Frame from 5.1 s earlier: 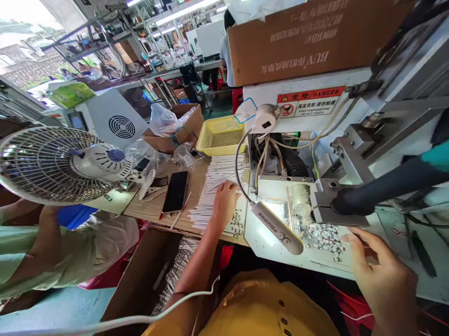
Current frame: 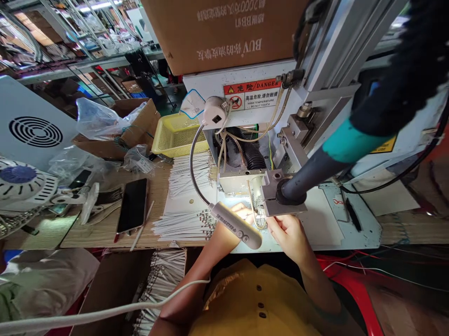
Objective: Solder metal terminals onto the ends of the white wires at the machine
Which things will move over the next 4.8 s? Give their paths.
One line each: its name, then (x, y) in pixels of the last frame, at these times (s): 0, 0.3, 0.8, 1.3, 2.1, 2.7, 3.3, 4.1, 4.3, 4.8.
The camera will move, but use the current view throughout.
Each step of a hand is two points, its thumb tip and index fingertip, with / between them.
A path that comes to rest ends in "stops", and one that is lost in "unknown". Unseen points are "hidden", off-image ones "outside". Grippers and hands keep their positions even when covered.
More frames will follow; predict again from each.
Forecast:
short white wire: hidden hidden hidden hidden hidden (191, 197) (196, 190) (252, 216) stops
small metal terminal: hidden hidden hidden hidden hidden (288, 240) (288, 230) (264, 218) (252, 216) (224, 211)
left hand: (251, 218)/(253, 231) (250, 215)/(252, 231) (253, 214)/(251, 231) (252, 217)/(258, 230) (199, 191)/(199, 182) (193, 198)/(197, 197) (193, 198)/(202, 191) (250, 214)/(257, 228) (250, 214)/(258, 225) (250, 215)/(257, 231)
right hand: (266, 216)/(277, 230) (265, 216)/(276, 229) (265, 216)/(271, 228) (267, 217)/(272, 230) (304, 233)/(306, 231) (294, 243)/(290, 236) (289, 227)/(291, 231) (264, 215)/(273, 225) stops

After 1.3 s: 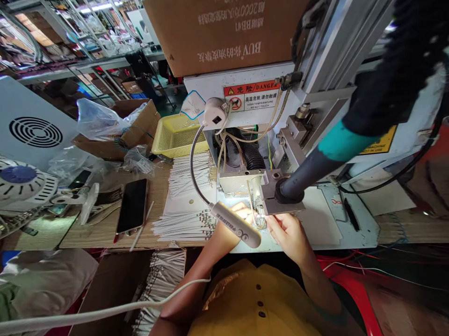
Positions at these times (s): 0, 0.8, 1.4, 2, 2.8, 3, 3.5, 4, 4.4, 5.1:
short white wire: hidden hidden (191, 197) (195, 190) (251, 216) (250, 215) (249, 214) (181, 211) hidden hidden
small metal terminal: hidden hidden (287, 240) (287, 229) (263, 218) (251, 216) (223, 211) (197, 206) hidden hidden
small metal terminal: hidden hidden hidden hidden hidden hidden hidden hidden (298, 221) (271, 224)
left hand: (252, 217)/(257, 229) (198, 192)/(199, 182) (192, 198)/(197, 197) (192, 198)/(202, 191) (250, 213)/(256, 228) (249, 214)/(257, 225) (250, 215)/(256, 231) (192, 215)/(198, 208) (200, 202)/(204, 202) (233, 211)/(242, 215)
right hand: (266, 217)/(271, 230) (303, 232)/(304, 230) (293, 242)/(289, 236) (288, 226)/(290, 231) (263, 214)/(272, 224) (263, 215)/(270, 224) (263, 213)/(270, 223) (297, 230)/(293, 230) (300, 223)/(303, 222) (274, 217)/(275, 227)

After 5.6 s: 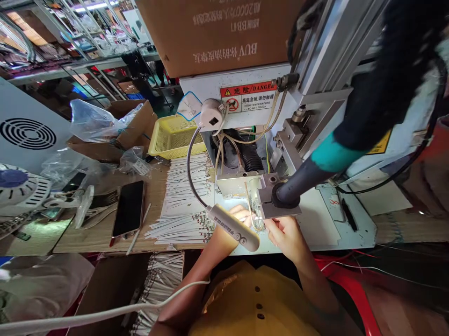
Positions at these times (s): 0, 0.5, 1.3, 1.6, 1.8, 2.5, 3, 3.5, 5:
short white wire: (249, 217) (248, 216) (183, 218) hidden hidden hidden hidden hidden hidden
small metal terminal: hidden hidden hidden (292, 227) (290, 239) (262, 219) hidden hidden hidden
left hand: (250, 217)/(245, 230) (250, 216)/(245, 230) (190, 219)/(191, 208) (198, 203)/(201, 202) (201, 197)/(203, 199) (249, 216)/(256, 226) unknown
right hand: (262, 217)/(272, 228) (262, 217)/(269, 227) (300, 226)/(302, 225) (294, 230)/(302, 227) (290, 236)/(292, 233) (264, 215)/(270, 228) (262, 216)/(270, 228) (262, 216)/(271, 228) (267, 216)/(270, 229)

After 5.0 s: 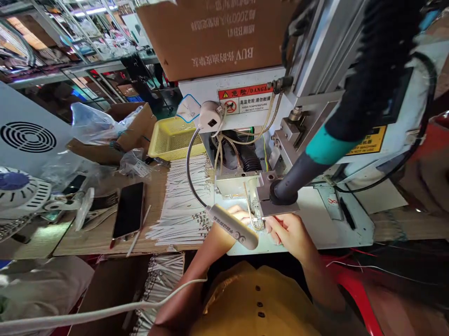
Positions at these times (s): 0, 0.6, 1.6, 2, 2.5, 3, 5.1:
short white wire: hidden hidden hidden hidden (192, 192) (249, 218) (257, 230)
small metal terminal: hidden hidden hidden hidden (294, 222) (271, 225) (265, 228)
left hand: (247, 218)/(256, 227) (247, 215)/(255, 233) (192, 216)/(196, 210) (200, 201)/(203, 202) (192, 196)/(197, 194) (247, 218)/(256, 227) unknown
right hand: (266, 215)/(269, 228) (261, 215)/(269, 227) (272, 234)/(276, 242) (275, 253)/(279, 262) (295, 220)/(298, 224) (275, 218)/(272, 224) (266, 228)/(270, 239)

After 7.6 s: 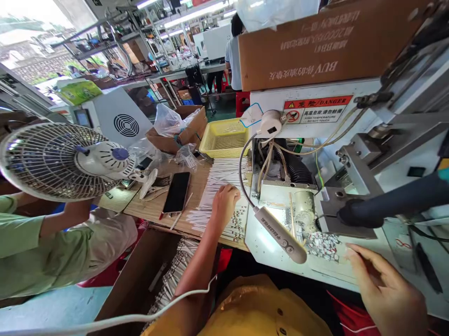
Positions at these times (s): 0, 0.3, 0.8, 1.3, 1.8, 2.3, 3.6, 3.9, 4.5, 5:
short white wire: hidden hidden (230, 187) (243, 219) (283, 264) hidden hidden hidden hidden hidden
small metal terminal: hidden hidden hidden hidden hidden hidden (314, 245) (306, 236) stops
left hand: (238, 197)/(240, 198) (238, 197)/(240, 197) (229, 189)/(234, 188) (246, 221)/(251, 224) (278, 251)/(278, 264) (228, 200)/(231, 198) (281, 227)/(288, 240) (287, 231)/(288, 244) (290, 231)/(279, 237) unknown
right hand: (350, 256)/(351, 249) (341, 256)/(338, 250) (338, 255)/(336, 256) (326, 258)/(324, 255) (291, 269)/(293, 285) (350, 261)/(346, 258) (325, 244)/(318, 244) (312, 232)/(312, 247) (304, 230)/(312, 245) (303, 232)/(310, 245)

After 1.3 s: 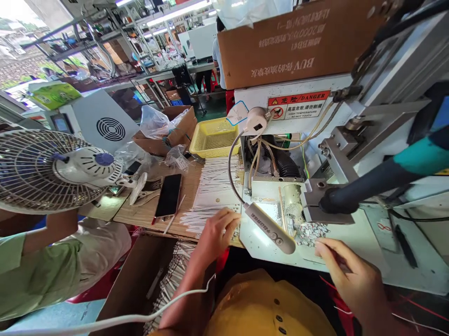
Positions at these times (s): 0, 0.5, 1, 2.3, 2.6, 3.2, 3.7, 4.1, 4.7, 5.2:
short white wire: (236, 217) (276, 257) hidden hidden hidden hidden hidden hidden hidden hidden
short white wire: hidden hidden hidden (278, 223) (279, 223) (278, 221) (281, 224) (283, 226) (177, 209) (278, 262)
small metal terminal: hidden hidden hidden (304, 236) (296, 228) (295, 228) (294, 227) (294, 227) hidden hidden
left hand: (238, 219)/(244, 221) (271, 245)/(271, 258) (220, 199)/(223, 197) (273, 222)/(280, 234) (279, 225)/(280, 238) (282, 224)/(271, 231) unknown
right hand: (316, 247)/(314, 245) (283, 261)/(286, 276) (337, 248)/(334, 245) (314, 234)/(307, 234) (301, 224)/(303, 238) (294, 223)/(303, 236) (293, 225)/(300, 236) (299, 231)/(304, 247) (313, 271)/(321, 301) (283, 265)/(286, 287)

